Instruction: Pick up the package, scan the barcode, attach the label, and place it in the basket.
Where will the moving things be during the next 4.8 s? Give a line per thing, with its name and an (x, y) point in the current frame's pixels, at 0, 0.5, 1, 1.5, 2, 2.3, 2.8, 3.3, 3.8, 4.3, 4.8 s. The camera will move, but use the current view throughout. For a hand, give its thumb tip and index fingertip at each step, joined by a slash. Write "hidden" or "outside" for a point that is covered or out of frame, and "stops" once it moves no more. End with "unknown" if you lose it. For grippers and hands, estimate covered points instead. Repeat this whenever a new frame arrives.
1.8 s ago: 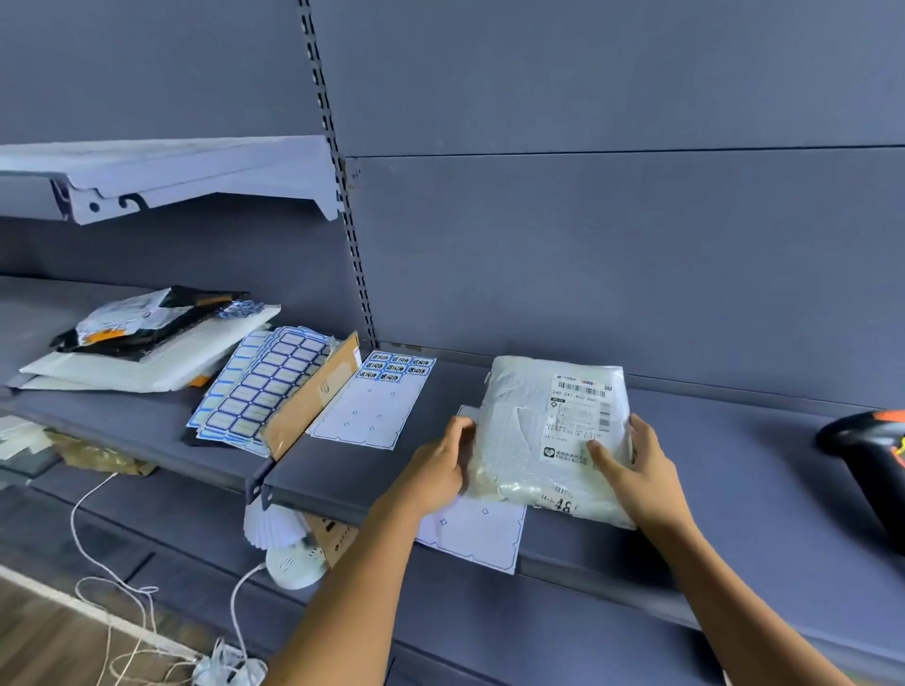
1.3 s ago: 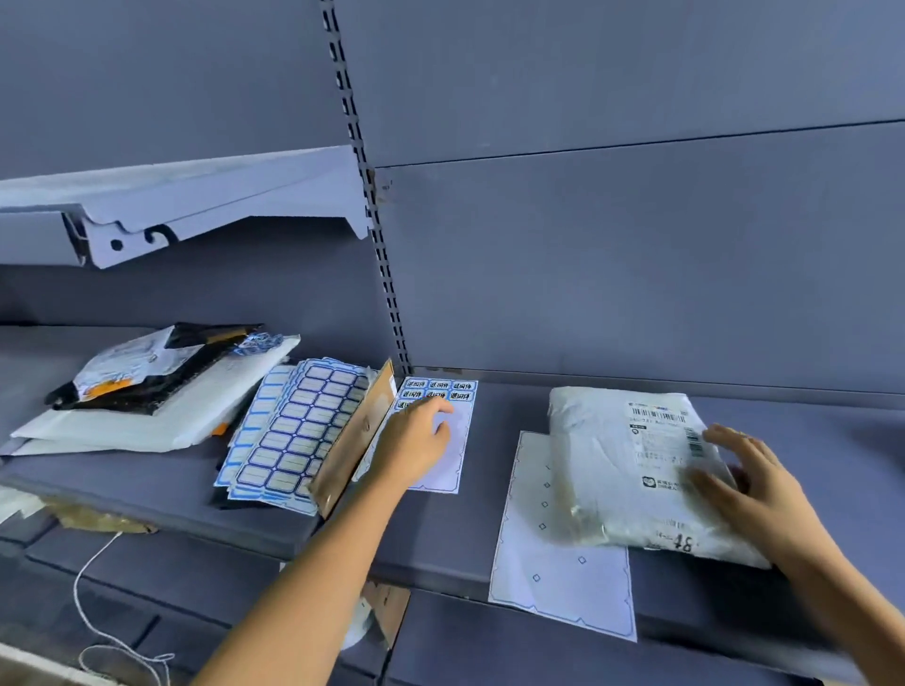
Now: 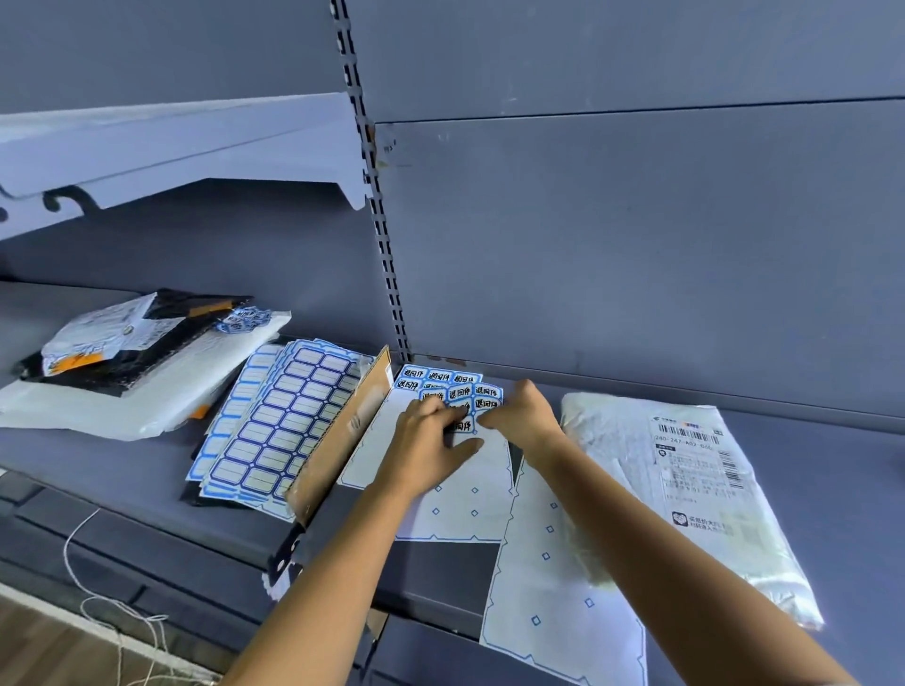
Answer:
sheet of blue-bordered labels: (455, 464) (526, 400) (721, 433) (745, 466) (741, 468) (741, 473) (776, 503) (732, 461) (517, 462) (503, 475) (503, 475)
small blue-bordered sticker: hidden hidden hidden hidden hidden (713, 411) (741, 400) (673, 361) (524, 366) (525, 388) (684, 370)
left hand: (477, 438)/(464, 407) (537, 383)/(522, 346) (752, 398)/(736, 364) (774, 422)/(755, 414) (761, 414)/(741, 420) (741, 410)/(732, 420) (717, 391)/(729, 402) (649, 354)/(656, 367) (508, 361)/(512, 371) (506, 387)/(507, 396) (671, 366)/(667, 372)
right hand: (482, 420)/(501, 405) (551, 366)/(538, 343) (744, 399)/(736, 352) (764, 428)/(755, 386) (757, 422)/(747, 386) (756, 429)/(750, 390) (798, 460)/(783, 418) (743, 415)/(727, 381) (521, 400)/(566, 339) (572, 408)/(567, 391) (685, 364)/(721, 399)

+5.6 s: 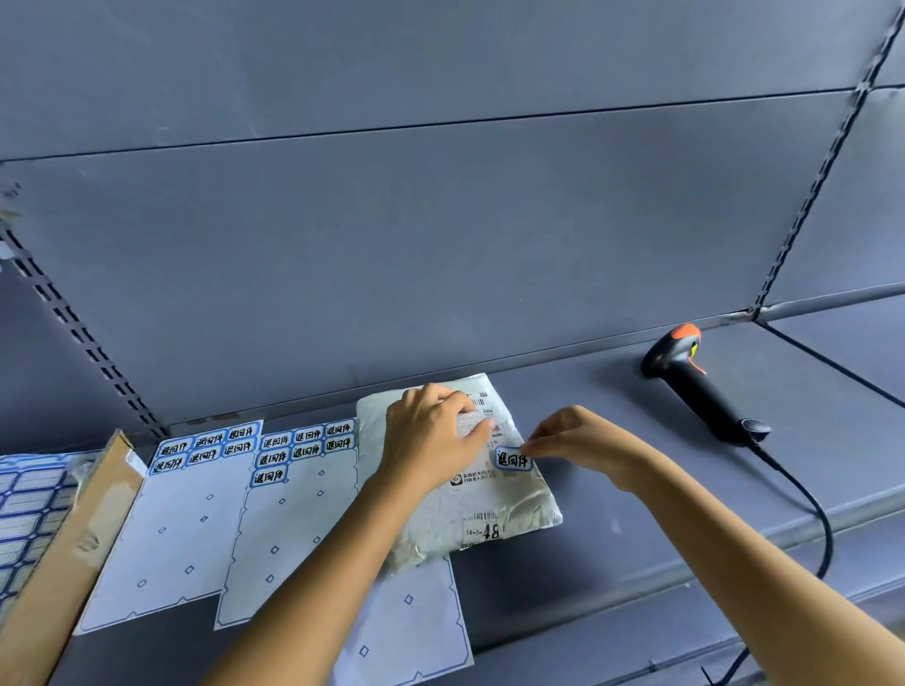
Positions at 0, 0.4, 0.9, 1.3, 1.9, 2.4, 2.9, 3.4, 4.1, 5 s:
wide white padded mailer: (452, 471) (452, 471) (452, 471) (461, 463) (482, 496) outside hidden hidden hidden outside
small blue-bordered sticker: (513, 458) (517, 461) (514, 460) (508, 458) (524, 473) outside hidden hidden hidden outside
left hand: (488, 414)/(472, 402) (517, 443)/(482, 395) (528, 452)/(483, 393) (521, 451)/(481, 391) (446, 399)/(456, 394) (617, 538)/(637, 535) outside unknown
right hand: (517, 449)/(524, 460) (515, 449)/(530, 460) (518, 434)/(522, 448) (500, 412)/(498, 442) (521, 431)/(512, 444) outside unknown

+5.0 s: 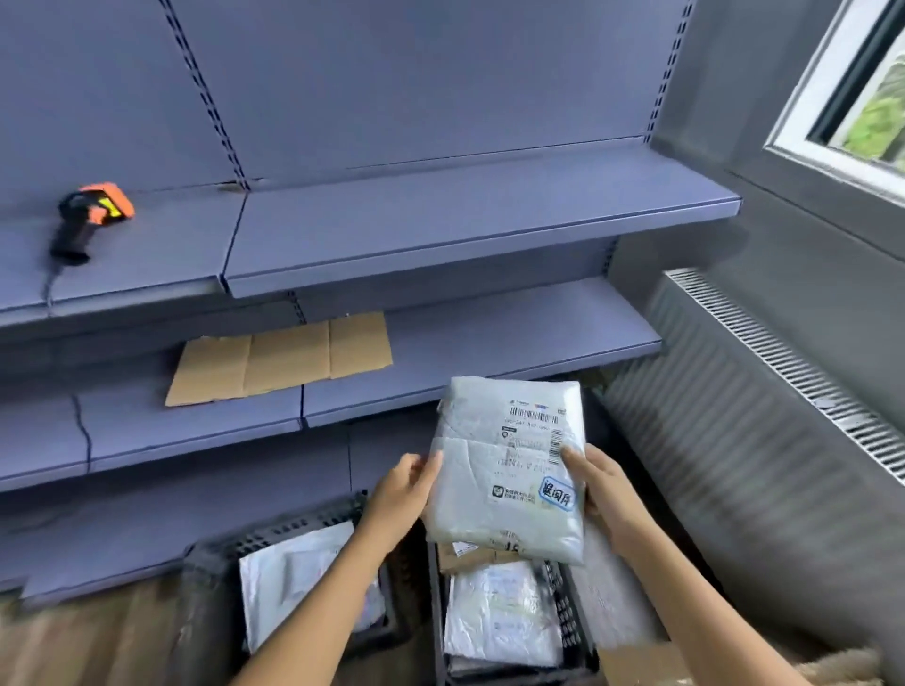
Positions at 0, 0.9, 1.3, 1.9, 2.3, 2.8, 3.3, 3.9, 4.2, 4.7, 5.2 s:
wide white padded mailer: (509, 467) (473, 519) (491, 597) (480, 616) (478, 614) (477, 613) (481, 595) stops
small blue-bordered sticker: (557, 492) (504, 524) (522, 609) (508, 627) hidden hidden hidden hidden (398, 597) hidden hidden
left hand: (445, 444)/(436, 470) (461, 513)/(425, 529) (475, 605)/(449, 601) (466, 631)/(443, 636) (480, 680)/(473, 642) (467, 625)/(463, 590) (456, 615)/(447, 574) (293, 600)/(278, 572) (264, 609)/(253, 581) (287, 609)/(276, 587) (284, 624)/(272, 604)
right hand: (559, 452)/(548, 460) (534, 510)/(539, 523) (525, 567)/(530, 577) (508, 603)/(497, 594) (495, 646)/(478, 616) (483, 626)/(472, 590) (458, 586)/(452, 556) (329, 588)/(340, 550) (301, 591)/(318, 549) (327, 591)/(325, 541) (320, 590)/(335, 548)

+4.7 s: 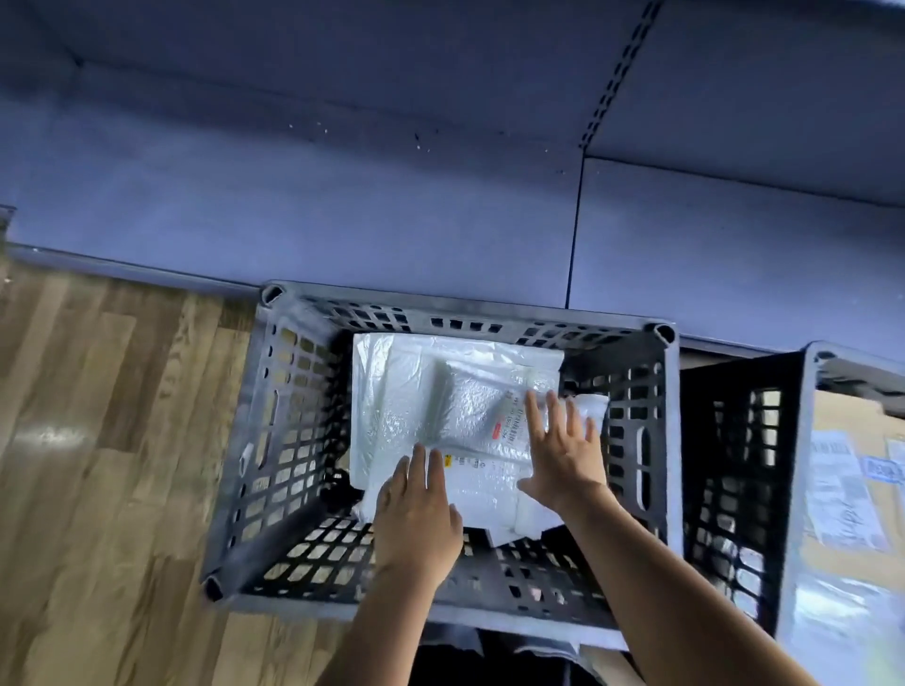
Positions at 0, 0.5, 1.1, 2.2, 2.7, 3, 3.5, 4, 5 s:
narrow white bubble mailer: (509, 417) (492, 401) hidden hidden hidden hidden hidden hidden hidden
left hand: (450, 491)/(431, 433) (439, 512)/(418, 458) unknown
right hand: (516, 472)/(535, 383) (509, 471)/(547, 402) unknown

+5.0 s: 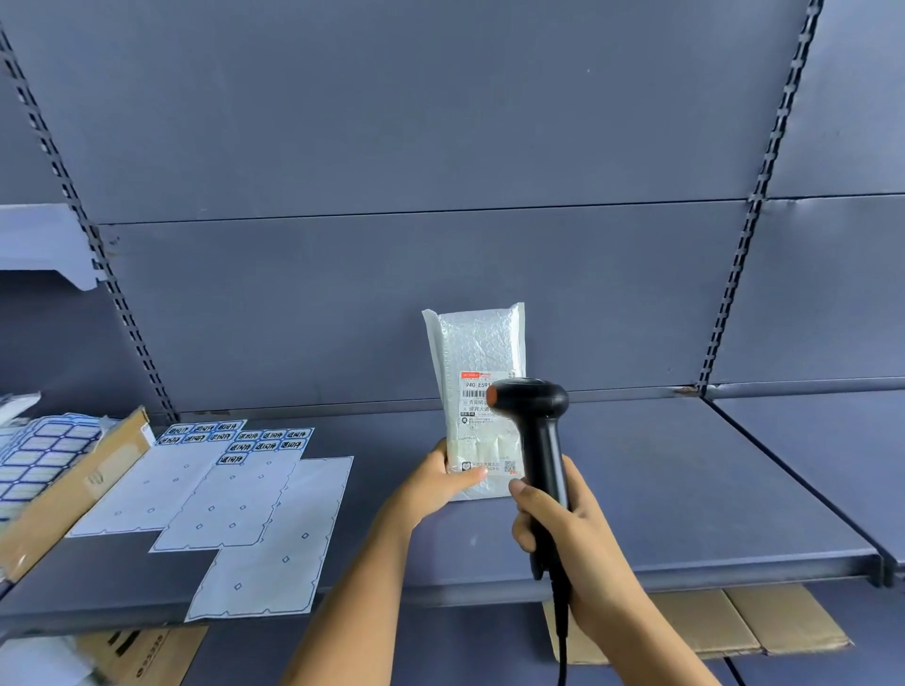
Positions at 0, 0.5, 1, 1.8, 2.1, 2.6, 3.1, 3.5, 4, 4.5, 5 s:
sheet of blue-bordered labels: (236, 488) (236, 488) (236, 488) (236, 488) (241, 485) (274, 483) (358, 489) (360, 492) stops
narrow white bubble mailer: (481, 400) (482, 402) (483, 400) (485, 469) stops
black and orange barcode scanner: (539, 460) (610, 431) (610, 450) stops
small blue-bordered sticker: (232, 458) (232, 458) (232, 458) (232, 458) (232, 458) (269, 457) (334, 456) (340, 466) (334, 471) (325, 478) (311, 475)
left hand: (486, 468)/(479, 444) (485, 469)/(477, 444) (488, 473)/(476, 441) (318, 484)/(330, 480) (271, 496)/(247, 487) (288, 485)/(286, 483) (330, 472)/(330, 442) (340, 484)/(343, 457) (342, 475)/(341, 469) (333, 477)/(336, 482) (314, 463)/(321, 471)
right hand: (508, 486)/(521, 487) (601, 458)/(623, 428) (510, 445)/(538, 411) (506, 463)/(526, 440) (412, 474)/(409, 447) (312, 505)/(320, 492) (363, 487)/(348, 463) (347, 475)/(353, 450) (350, 481)/(353, 454) stops

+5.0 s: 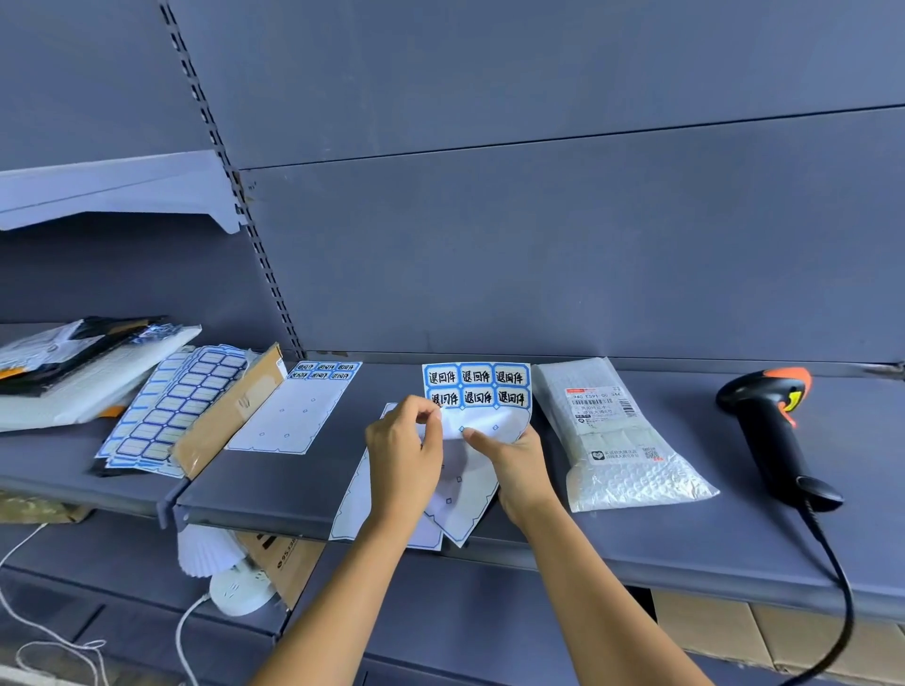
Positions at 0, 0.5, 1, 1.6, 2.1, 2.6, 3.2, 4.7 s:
sheet of blue-bordered labels: (471, 450) (450, 475) (435, 459) stops
narrow white bubble mailer: (608, 436) (608, 436) (608, 436) (608, 436) (608, 436) (608, 436) (608, 436) (669, 444)
small blue-bordered sticker: (424, 421) (406, 397) (463, 426) (464, 413) (617, 367) (608, 373) (619, 383) (697, 363)
left hand: (430, 411)/(437, 420) (392, 397)/(397, 401) (441, 429)/(447, 435) (455, 451)/(448, 459) (557, 389)/(560, 363) (602, 389)/(593, 355) (608, 394)/(613, 359) (536, 417)/(551, 411)
right hand: (463, 435)/(467, 406) (463, 427)/(515, 390) (463, 425)/(468, 441) (476, 415)/(474, 429) (632, 371)/(624, 385) (632, 384)/(641, 396) (637, 394)/(641, 415) (679, 436)/(708, 412)

